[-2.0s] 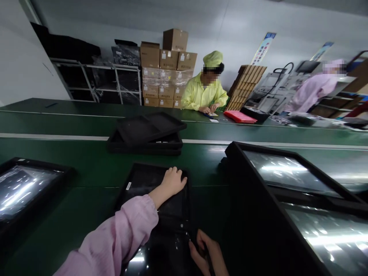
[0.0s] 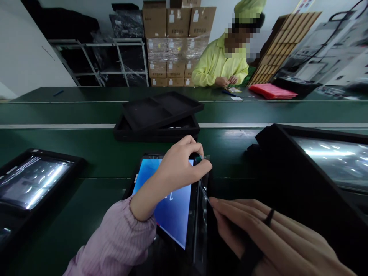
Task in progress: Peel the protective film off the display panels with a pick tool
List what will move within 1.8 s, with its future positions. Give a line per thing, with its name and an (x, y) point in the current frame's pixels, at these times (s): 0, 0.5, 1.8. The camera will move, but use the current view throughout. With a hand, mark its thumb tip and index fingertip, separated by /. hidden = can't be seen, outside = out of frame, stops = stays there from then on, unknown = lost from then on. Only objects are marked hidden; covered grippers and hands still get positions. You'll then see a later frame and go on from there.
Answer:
black pick tool: (256, 245) (267, 236) (269, 226)
left hand: (205, 161)/(199, 164) (206, 163)/(201, 166) (209, 166)/(206, 171)
right hand: (223, 216)/(215, 206) (231, 195)/(226, 191) (223, 185)/(220, 189)

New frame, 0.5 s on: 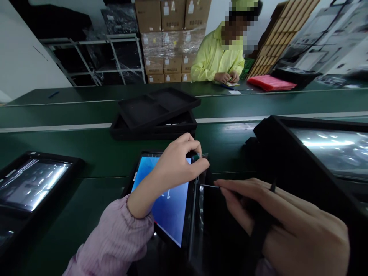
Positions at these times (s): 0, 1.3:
black pick tool: (260, 228) (263, 219)
right hand: (226, 189)/(221, 186) (218, 180)/(215, 184)

